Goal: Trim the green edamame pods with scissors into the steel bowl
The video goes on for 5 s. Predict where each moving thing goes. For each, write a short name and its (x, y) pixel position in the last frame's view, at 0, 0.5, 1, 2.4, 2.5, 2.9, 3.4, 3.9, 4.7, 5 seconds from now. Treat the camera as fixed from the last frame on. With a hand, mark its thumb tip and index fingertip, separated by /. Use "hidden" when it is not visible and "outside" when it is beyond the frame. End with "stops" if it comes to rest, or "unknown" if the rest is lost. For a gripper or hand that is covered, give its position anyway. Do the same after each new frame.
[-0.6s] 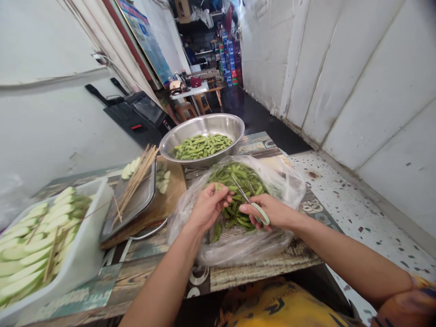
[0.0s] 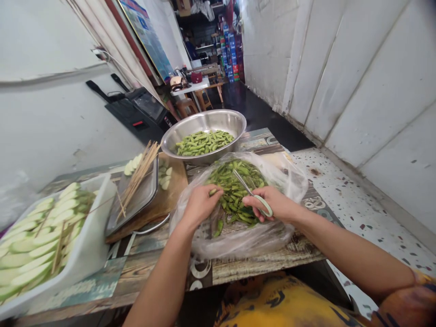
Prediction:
left hand: (224, 194)/(223, 193) (227, 200)/(221, 196) (230, 184)/(215, 191) (234, 189)/(232, 189) (233, 188)/(230, 189) (232, 186)/(228, 185) (229, 188)/(227, 187) (225, 185)/(227, 184) (232, 194)/(230, 192) (229, 183)/(226, 186)
right hand: (240, 202)/(251, 210) (239, 205)/(253, 212) (238, 212)/(246, 216) (239, 207)/(253, 213) (239, 205)/(251, 211) (237, 211)/(245, 213) (239, 209)/(255, 214) (241, 201)/(249, 206) (240, 205)/(251, 209) (239, 202)/(253, 208)

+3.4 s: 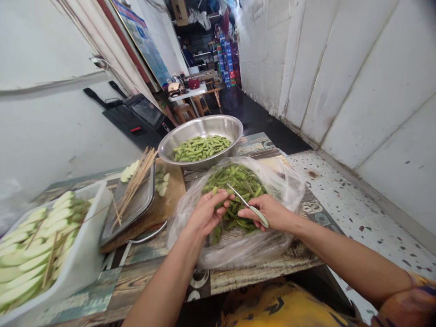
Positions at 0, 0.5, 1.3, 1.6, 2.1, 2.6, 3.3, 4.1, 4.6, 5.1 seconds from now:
scissors with pale green handles: (249, 207) (252, 198) (251, 201) (250, 200) (249, 204) (250, 203) (251, 198) (250, 202) (248, 206) (249, 203)
handful of green edamame pods: (217, 198) (214, 194) (215, 197) (212, 190) (212, 192) (217, 196) (209, 197) (212, 196) (215, 200) (215, 198)
left hand: (226, 194)/(225, 193) (222, 191)/(225, 189) (230, 199)/(227, 198) (226, 189)/(224, 192) (225, 187)/(223, 189) (233, 192)/(233, 198) (211, 184)/(211, 188) (221, 191)/(222, 186) (231, 197)/(229, 206) (224, 191)/(220, 197)
right hand: (237, 215)/(252, 220) (238, 207)/(247, 211) (237, 211)/(248, 214) (236, 208)/(251, 213) (236, 212)/(252, 218) (237, 214)/(246, 217) (237, 206)/(252, 213) (237, 211)/(246, 216) (237, 217)/(250, 222) (237, 212)/(253, 220)

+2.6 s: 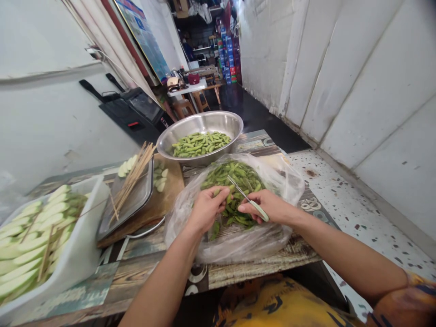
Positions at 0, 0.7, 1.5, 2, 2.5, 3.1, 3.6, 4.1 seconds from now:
scissors with pale green handles: (249, 200) (251, 195) (250, 199) (247, 203) (249, 199) (249, 200) (252, 197) (257, 185)
handful of green edamame pods: (217, 193) (208, 194) (211, 192) (214, 196) (214, 194) (214, 191) (202, 199) (193, 142)
left hand: (233, 189)/(232, 195) (210, 180)/(210, 184) (220, 187)/(221, 183) (231, 194)/(228, 202) (223, 188)/(220, 193) (225, 185)/(222, 189) (209, 190)/(208, 185) (207, 138)/(203, 140)
right hand: (236, 210)/(245, 214) (237, 203)/(251, 210) (236, 208)/(245, 213) (236, 213)/(249, 219) (236, 208)/(252, 217) (236, 205)/(250, 216) (238, 200)/(245, 210) (243, 190)/(254, 201)

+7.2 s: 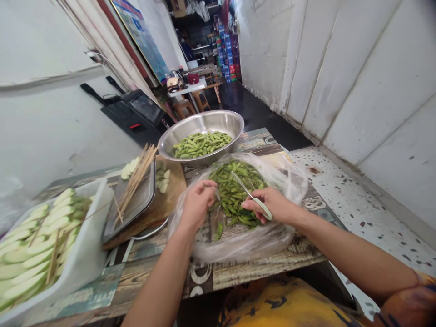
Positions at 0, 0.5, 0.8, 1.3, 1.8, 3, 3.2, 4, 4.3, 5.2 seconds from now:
scissors with pale green handles: (253, 198) (251, 200) (251, 202) (249, 208) (250, 206) (252, 200) (251, 202) (250, 206) (254, 198) (250, 205)
handful of green edamame pods: (215, 192) (219, 199) (211, 192) (217, 198) (220, 200) (220, 212) (224, 211) (215, 200) (209, 194) (210, 195)
left hand: (216, 190)/(216, 187) (228, 204)/(226, 204) (223, 190)/(222, 191) (234, 196)/(229, 198) (231, 197)/(228, 196) (230, 218)/(234, 213) (233, 211)/(236, 213) (223, 189)/(222, 200) (217, 195)/(218, 189) (218, 190)/(216, 196)
right hand: (240, 206)/(250, 211) (238, 211)/(248, 214) (238, 214)/(250, 217) (239, 220)/(250, 222) (238, 215)/(254, 219) (239, 209)/(250, 214) (239, 212)/(249, 216) (239, 217)/(250, 220) (240, 208)/(248, 212) (238, 215)/(252, 222)

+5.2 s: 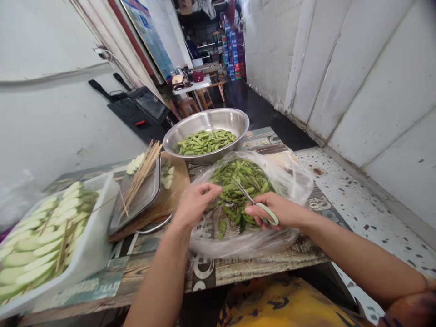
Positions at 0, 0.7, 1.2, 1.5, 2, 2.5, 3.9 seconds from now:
handful of green edamame pods: (214, 193) (215, 191) (218, 192) (218, 191) (217, 189) (225, 197) (222, 191)
left hand: (222, 187)/(220, 193) (220, 181)/(218, 191) (228, 184)/(225, 190) (229, 183)/(225, 189) (228, 184)/(221, 191) (236, 190)/(234, 198) (235, 188)/(232, 192)
right hand: (243, 213)/(256, 220) (243, 206)/(256, 218) (241, 206)/(253, 218) (243, 205)/(250, 218) (241, 203)/(251, 214) (241, 214)/(251, 219) (244, 207)/(261, 214)

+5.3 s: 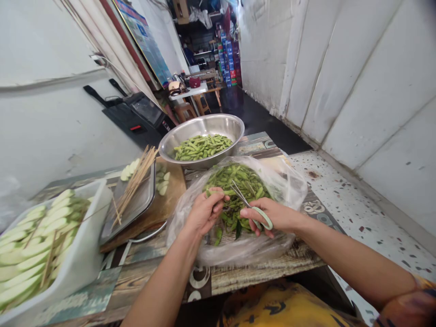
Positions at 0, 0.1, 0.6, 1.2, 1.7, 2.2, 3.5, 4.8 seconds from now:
handful of green edamame pods: (214, 195) (213, 196) (214, 195) (210, 199) (222, 208) (205, 197) (217, 204) (221, 208)
left hand: (226, 192)/(223, 195) (226, 192)/(222, 193) (230, 193)/(225, 194) (213, 191)/(209, 192) (235, 210)/(232, 212) (219, 191)/(219, 193) (236, 197)/(233, 207) (230, 194)/(228, 207)
right hand: (238, 215)/(252, 224) (238, 214)/(252, 223) (238, 213)/(248, 224) (239, 206)/(247, 213) (240, 206)/(253, 216) (239, 210)/(252, 218) (237, 217)/(246, 223) (241, 223)/(246, 227)

